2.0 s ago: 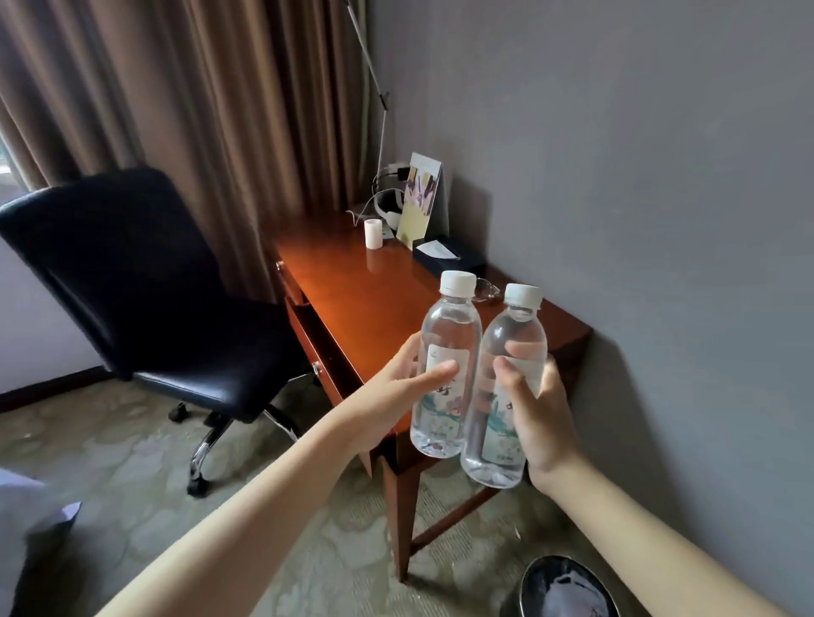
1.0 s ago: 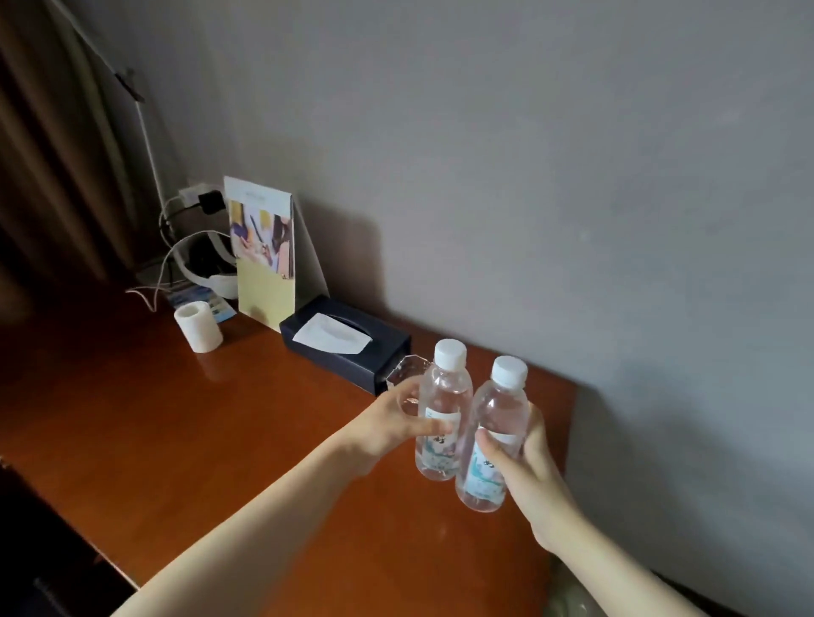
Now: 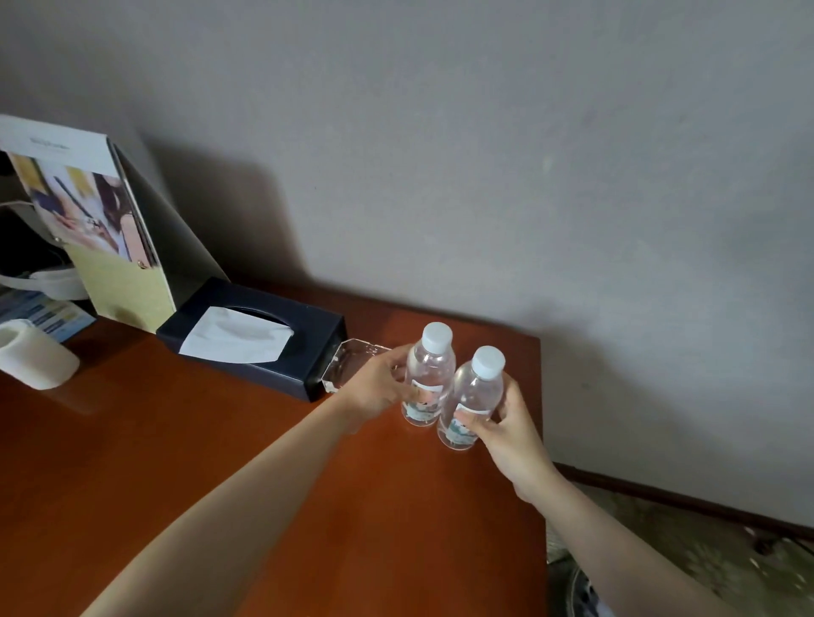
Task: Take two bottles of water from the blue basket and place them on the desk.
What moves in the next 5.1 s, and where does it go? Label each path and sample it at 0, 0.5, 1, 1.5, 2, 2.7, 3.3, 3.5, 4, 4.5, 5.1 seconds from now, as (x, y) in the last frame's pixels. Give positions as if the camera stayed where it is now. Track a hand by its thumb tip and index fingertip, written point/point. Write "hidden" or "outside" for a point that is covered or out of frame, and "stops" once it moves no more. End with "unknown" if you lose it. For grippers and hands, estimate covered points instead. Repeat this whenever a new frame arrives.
clear water bottle with white cap: (429, 377) (416, 361) (412, 358) (418, 365) (431, 378) hidden hidden hidden hidden hidden hidden
clear water bottle with white cap: (472, 401) (458, 378) (455, 374) (462, 378) (473, 384) hidden hidden hidden hidden hidden hidden
left hand: (428, 403)/(433, 354) (422, 383)/(423, 342) (417, 381)/(413, 338) (422, 386)/(406, 364) (506, 438)/(515, 442) outside outside outside unknown
right hand: (452, 410)/(480, 366) (439, 391)/(467, 347) (434, 390)/(462, 344) (442, 405)/(473, 345) (629, 483)/(634, 457) outside unknown

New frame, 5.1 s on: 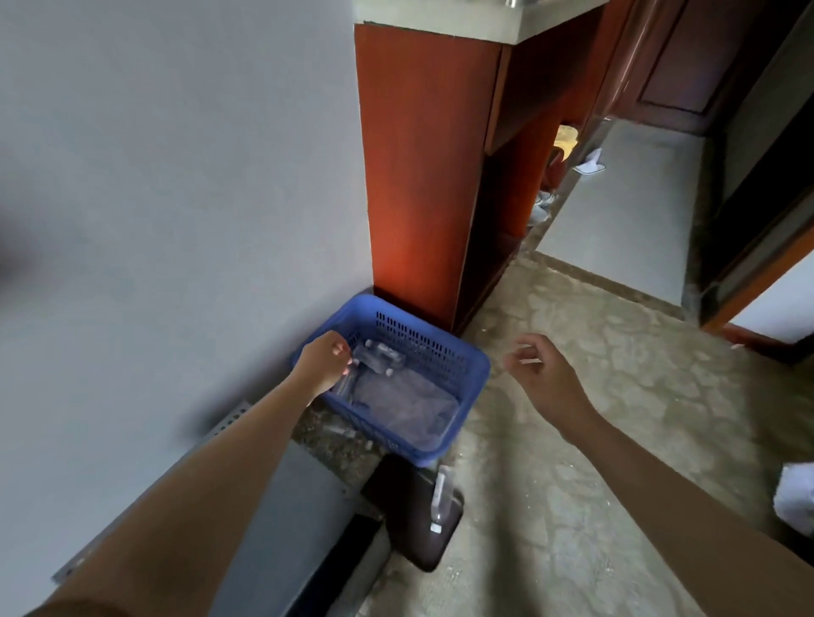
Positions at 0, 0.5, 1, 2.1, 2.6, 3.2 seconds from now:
left hand: (344, 353)/(344, 357) (404, 317)/(405, 321) (387, 291)/(393, 289) (387, 337)/(385, 339) (386, 369)/(384, 370) (383, 363)/(368, 365)
right hand: (503, 352)/(507, 338) (546, 267)/(542, 257) (495, 234)/(487, 229) (413, 316)/(408, 316) (394, 350)/(391, 347) (380, 361)/(386, 350)

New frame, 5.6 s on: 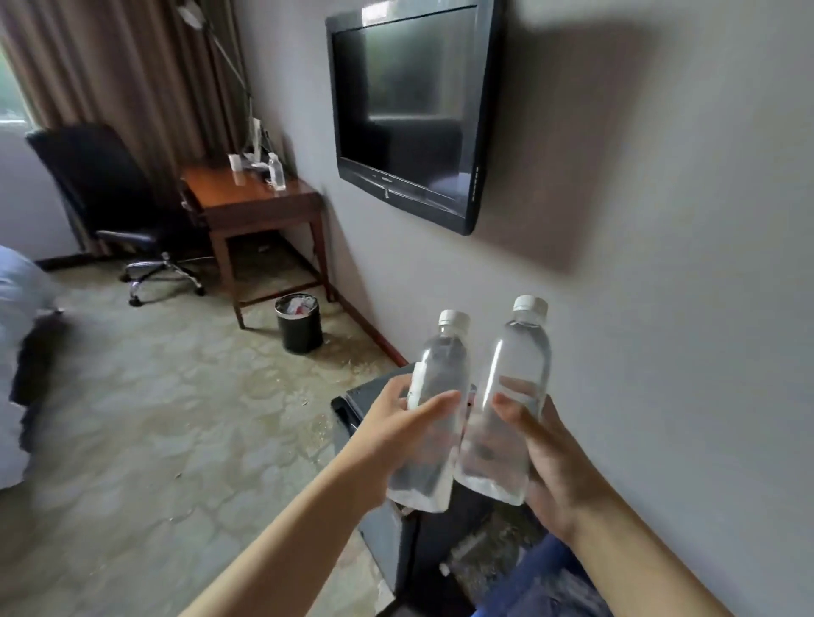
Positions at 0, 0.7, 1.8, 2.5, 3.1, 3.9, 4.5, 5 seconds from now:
clear water bottle with white cap: (431, 415) (147, 282) (144, 200) (174, 173) (196, 169) (243, 172) stops
clear water bottle with white cap: (507, 403) (178, 273) (165, 196) (190, 171) (205, 167) (257, 171) (273, 174) (274, 174)
left hand: (465, 396)/(444, 386) (157, 282)/(170, 272) (151, 200)/(152, 197) (178, 174)/(178, 174) (198, 167)/(201, 167) (244, 170)/(248, 171) stops
right hand: (499, 414)/(479, 372) (159, 291)/(171, 283) (154, 203)/(169, 196) (181, 177)/(195, 171) (198, 170)/(214, 167) (252, 177)/(265, 173) (268, 180)/(282, 176) (270, 179)/(283, 176)

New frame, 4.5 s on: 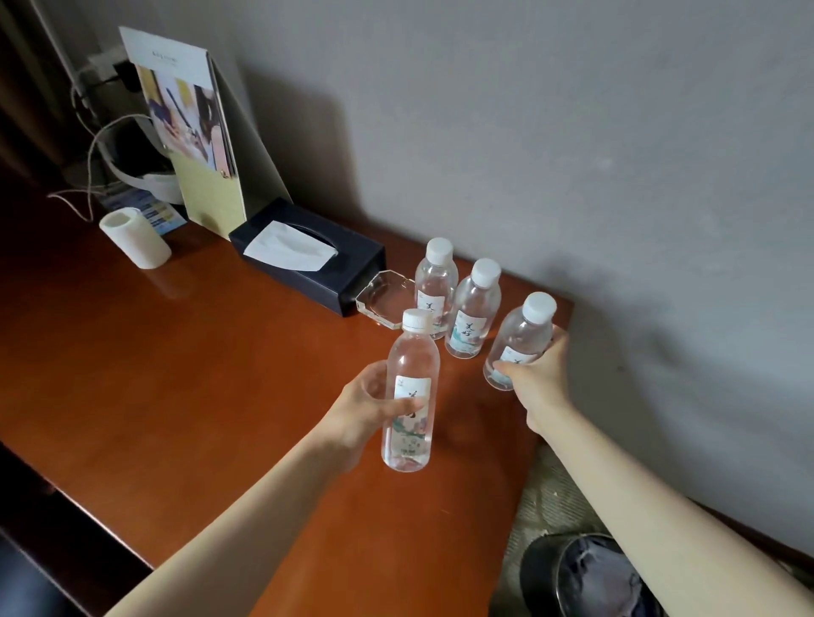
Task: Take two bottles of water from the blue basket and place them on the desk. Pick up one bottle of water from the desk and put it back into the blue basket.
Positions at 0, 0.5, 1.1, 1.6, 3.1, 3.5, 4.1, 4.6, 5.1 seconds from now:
clear water bottle with white cap: (411, 393) (414, 395) (424, 402) (472, 422) hidden hidden hidden hidden hidden
left hand: (425, 404)/(413, 369) (428, 406)/(414, 369) (439, 414)/(420, 375) (492, 433)/(473, 391) unknown
right hand: (492, 362)/(535, 326) (488, 352)/(533, 320) (488, 345)/(528, 314) (552, 381)/(596, 340) unknown

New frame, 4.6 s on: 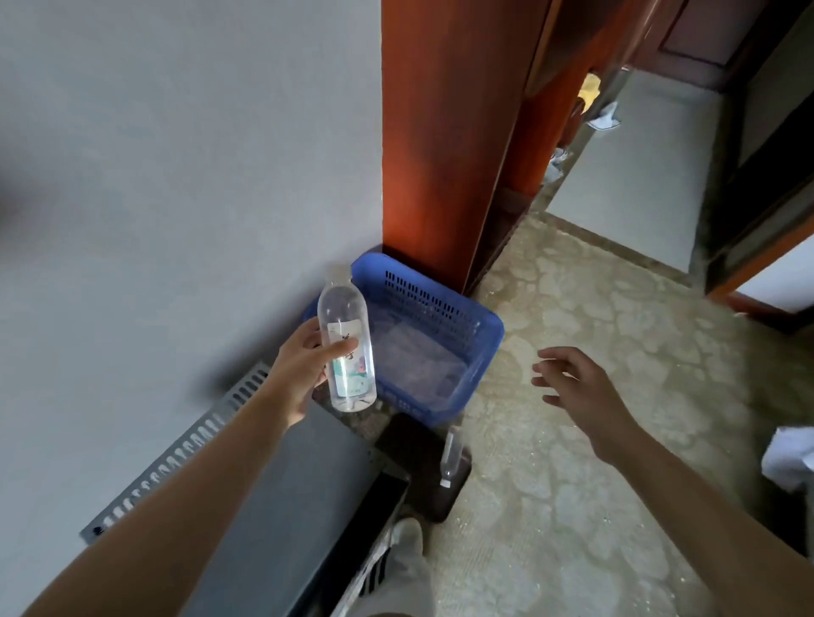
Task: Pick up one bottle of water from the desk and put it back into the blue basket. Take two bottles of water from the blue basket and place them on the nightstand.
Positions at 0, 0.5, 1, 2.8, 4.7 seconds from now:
clear water bottle with white cap: (346, 341) (383, 233) (400, 267) (383, 354) (551, 92)
clear water bottle with white cap: hidden (375, 306) (375, 306) (367, 336) (436, 148)
left hand: (357, 342)/(348, 324) (396, 231)/(375, 222) (408, 263)/(392, 259) (392, 350)/(375, 349) (604, 79)/(503, 108)
right hand: (540, 361)/(535, 355) (515, 226)/(512, 220) (476, 221)/(469, 221) (360, 342)/(365, 345) (466, 94)/(450, 111)

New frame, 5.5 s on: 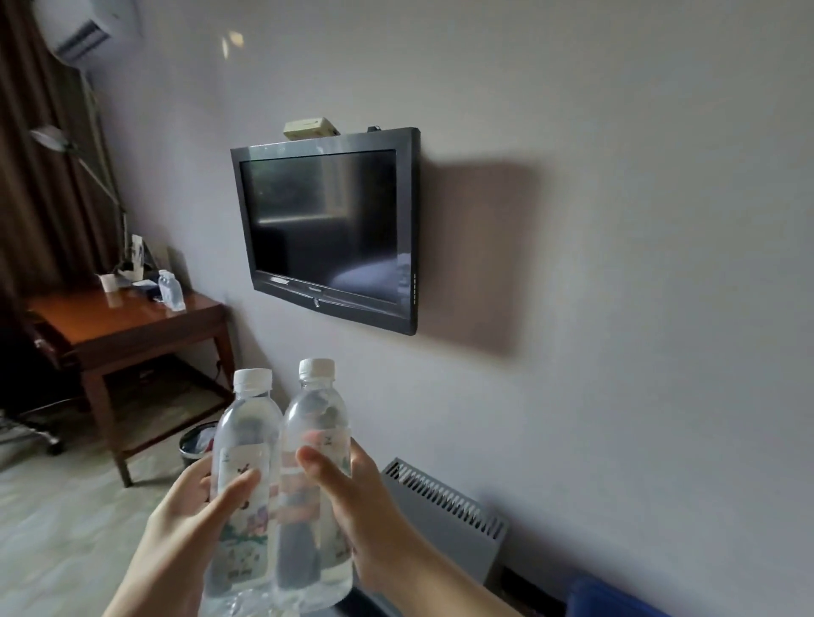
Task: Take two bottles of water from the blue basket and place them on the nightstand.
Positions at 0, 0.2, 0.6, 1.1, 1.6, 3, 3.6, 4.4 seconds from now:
clear water bottle with white cap: (242, 499) (119, 501) (66, 484) (23, 420) outside outside outside hidden
clear water bottle with white cap: (313, 489) (209, 489) (140, 469) (92, 414) outside outside outside hidden
left hand: (259, 507)/(259, 443) (110, 519)/(152, 453) (58, 488)/(92, 451) (24, 413)/(44, 400) outside outside unknown
right hand: (288, 460)/(292, 442) (175, 468)/(197, 450) (97, 457)/(124, 450) (56, 396)/(83, 399) outside outside outside unknown

